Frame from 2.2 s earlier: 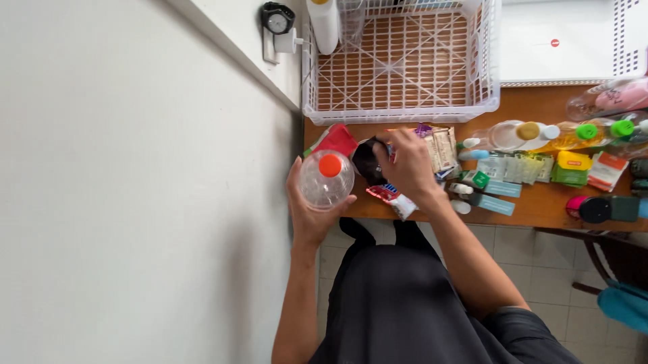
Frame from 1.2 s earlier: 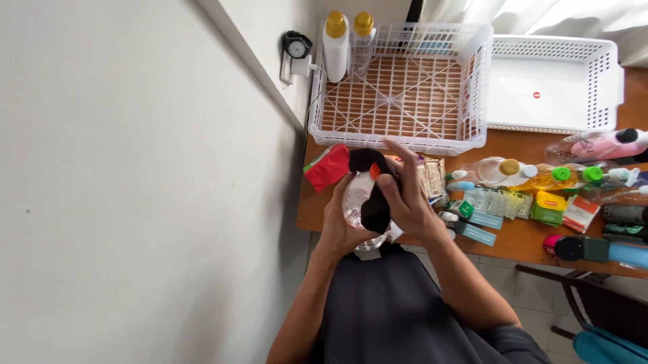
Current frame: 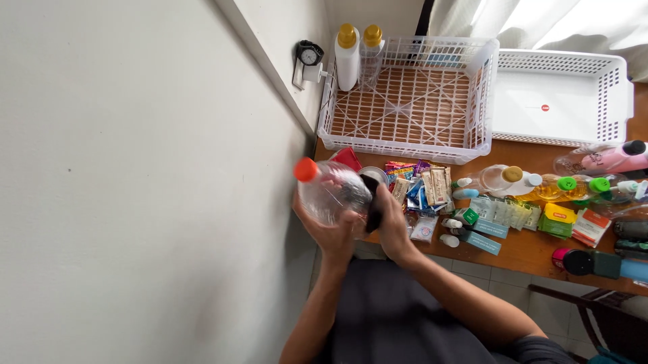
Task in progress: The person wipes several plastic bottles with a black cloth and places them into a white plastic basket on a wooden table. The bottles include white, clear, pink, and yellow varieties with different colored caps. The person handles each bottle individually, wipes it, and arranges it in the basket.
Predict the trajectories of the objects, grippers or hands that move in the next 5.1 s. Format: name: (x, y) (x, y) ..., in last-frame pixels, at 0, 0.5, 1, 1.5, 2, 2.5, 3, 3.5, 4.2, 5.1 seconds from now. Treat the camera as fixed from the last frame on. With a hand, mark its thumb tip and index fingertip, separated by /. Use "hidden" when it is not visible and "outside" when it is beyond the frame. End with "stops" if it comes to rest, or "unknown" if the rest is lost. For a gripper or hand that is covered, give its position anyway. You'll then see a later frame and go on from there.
clear plastic bottle with orange-red cap: (332, 192) (338, 192) (369, 216) (333, 193) (335, 203) (354, 206) (314, 192) (364, 239) (321, 194) (371, 237)
black cloth: (373, 202) (364, 204) (379, 181) (368, 208) (368, 221) (377, 215) (351, 189) (363, 191) (351, 211) (382, 199)
left hand: (351, 218)/(304, 184) (354, 215)/(309, 188) (354, 206)/(358, 182) (310, 211)/(313, 177) (351, 237)/(293, 194) (333, 208)/(334, 183) (286, 199)/(319, 176) (328, 198)/(389, 220) (313, 206)/(316, 177) (330, 204)/(392, 221)
right hand: (379, 189)/(362, 181) (375, 194)/(363, 175) (359, 158)/(365, 150) (375, 202)/(370, 183) (385, 202)/(362, 208) (368, 183)/(361, 150) (334, 245)/(337, 199) (341, 185)/(360, 186) (349, 227)/(358, 187) (363, 180)/(357, 183)

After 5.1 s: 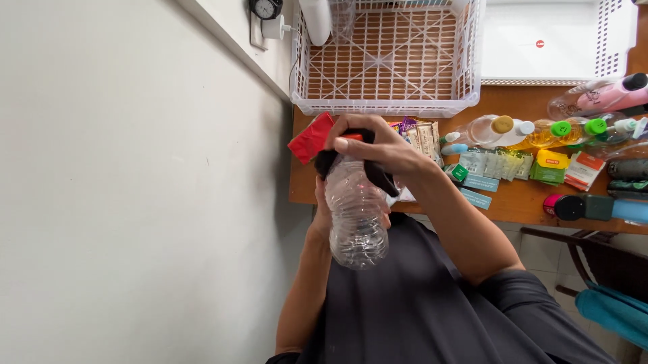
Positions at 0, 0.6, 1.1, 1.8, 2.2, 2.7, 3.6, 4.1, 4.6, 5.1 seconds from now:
clear plastic bottle with orange-red cap: (355, 207) (327, 184) (330, 181) (305, 175) (302, 170) (392, 37) outside (373, 2) (382, 9) (382, 9)
black cloth: (364, 165) (337, 177) (344, 165) (364, 177) (361, 142) (363, 144) stops
left hand: (309, 175)/(377, 187) (313, 185)/(328, 154) (322, 181)/(334, 153) (322, 198)/(278, 166) (318, 194)/(275, 156) (409, 64)/(362, 21) (374, 9)/(362, 14) (377, 20)/(359, 21) (398, 91)/(400, 76) (555, 90)/(557, 76)
right hand: (340, 147)/(336, 150) (322, 156)/(318, 134) (335, 134)/(330, 117) (376, 159)/(367, 165) (355, 155)/(358, 142) (368, 77)/(407, 42) (363, 16)/outside (364, 26)/outside (415, 104)/(424, 90) outside

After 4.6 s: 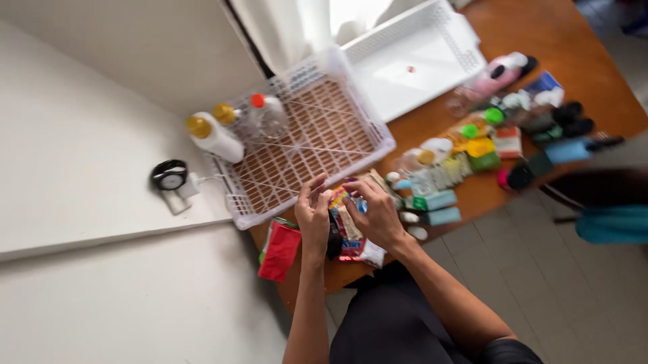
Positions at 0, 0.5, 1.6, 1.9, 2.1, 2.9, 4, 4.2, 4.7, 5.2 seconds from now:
black cloth: (333, 241) (333, 241) (333, 241) (330, 232) (329, 226) (316, 248) (310, 273) (300, 272) (329, 244) (315, 230)
clear bottle with black cap: (474, 91) (474, 91) (439, 110) (331, 226) (291, 270) (302, 245) (302, 269) (264, 272) (285, 273) (340, 267)
left hand: (327, 190)/(321, 174) (449, 135)/(444, 121) (446, 138)/(413, 90) (367, 255)/(315, 215) (311, 301)/(266, 275) (297, 293)/(283, 258) (282, 329)/(280, 284) (276, 335)/(269, 294) (271, 348)/(239, 321) (300, 302)/(312, 267)
right hand: (347, 197)/(347, 182) (518, 100)/(524, 89) (473, 95)/(488, 67) (355, 231)/(350, 195) (330, 236)/(328, 221) (311, 295)/(295, 280) (307, 336)/(285, 293) (306, 317)/(286, 278) (340, 285)/(331, 272) (282, 283)/(282, 264)

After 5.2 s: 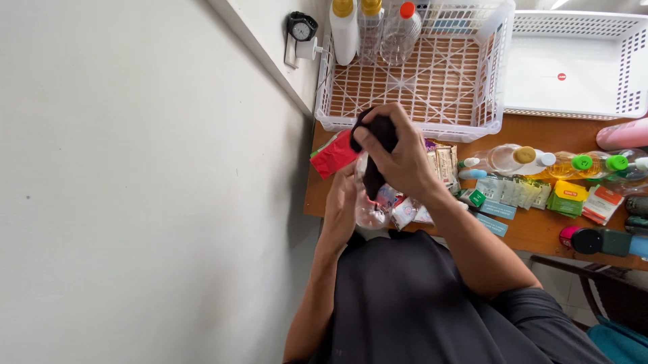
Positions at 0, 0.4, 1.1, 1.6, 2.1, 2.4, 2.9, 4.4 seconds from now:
black cloth: (376, 147) (364, 154) (366, 196) (356, 155) (337, 171) (362, 212) (377, 176) (379, 153)
clear bottle with black cap: (370, 197) (373, 213) (297, 176) (372, 215) (309, 148) (314, 183) (368, 224) (352, 153)
left hand: (347, 173)/(366, 163) (344, 190)/(391, 187) (290, 199)/(274, 159) (339, 170)/(394, 186) (329, 172)/(329, 152) (321, 208)/(292, 168) (339, 184)/(397, 204) (366, 160)/(331, 132)
right hand: (354, 138)/(359, 128) (366, 132)/(357, 131) (375, 191)/(365, 180) (359, 129)/(353, 143) (340, 199)/(334, 164) (389, 184)/(361, 183) (365, 148)/(361, 154) (390, 149)/(391, 134)

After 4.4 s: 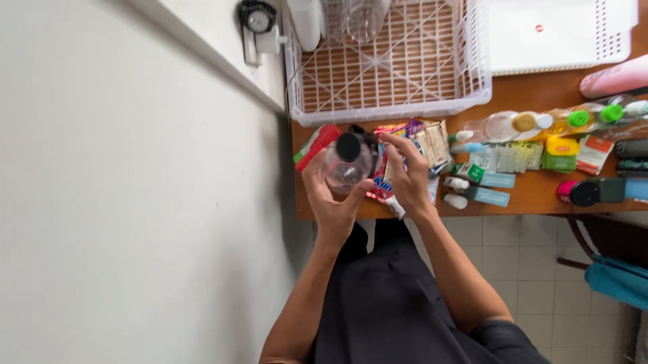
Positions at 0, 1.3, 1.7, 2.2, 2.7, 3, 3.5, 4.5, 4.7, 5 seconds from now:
black cloth: (364, 140) (364, 140) (364, 140) (364, 140) (364, 140) (364, 140) (364, 140) (391, 155) (387, 204) (411, 168)
clear bottle with black cap: (346, 165) (416, 2) outside stops
pink bottle with white cap: (615, 80) (615, 80) (615, 80) (615, 80) (628, 78) (637, 77) outside (345, 209) (360, 184) (408, 211)
left hand: (366, 181)/(321, 151) (409, 47)/(398, 26) (430, 51)/(424, 33) (600, 78)/(606, 67) outside outside outside (350, 213)/(333, 194) (364, 196)/(362, 177) (405, 198)/(424, 187)
right hand: (386, 153)/(384, 135) (407, 14)/outside (452, 30)/outside outside outside outside outside (395, 147)/(397, 145) (396, 214)/(392, 201) (411, 166)/(403, 158)

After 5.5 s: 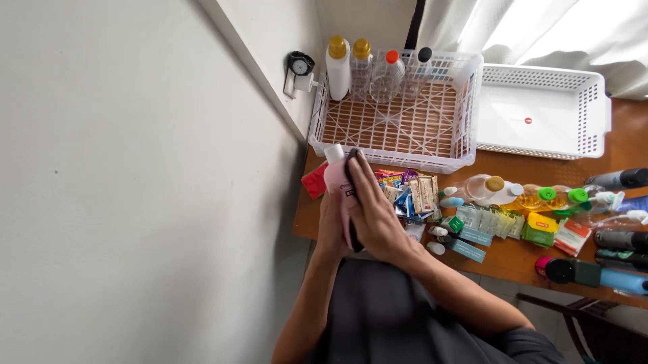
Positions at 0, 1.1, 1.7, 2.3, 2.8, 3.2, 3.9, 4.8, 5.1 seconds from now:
black cloth: (353, 197) (357, 186) (356, 210) (369, 186) (348, 207) (364, 214) (340, 197) (348, 202) (336, 262)
pink bottle with white cap: (339, 187) (360, 237) (318, 200) (363, 234) (314, 197) (310, 194) (310, 200) (348, 247) (304, 222)
left hand: (327, 186)/(349, 167) (362, 211)/(373, 195) (306, 192)/(299, 176) (352, 197)/(387, 205) (298, 198)/(322, 180) (324, 196)/(335, 174) (303, 202)/(308, 183) (348, 231)/(355, 219) (309, 224)/(277, 211)
right hand: (357, 199)/(357, 163) (357, 166)/(356, 158) (362, 207)/(349, 204) (355, 172)/(351, 165) (346, 228)/(349, 197) (376, 214)/(365, 198) (339, 227)/(340, 194) (349, 181)/(341, 182) (342, 222)/(331, 213)

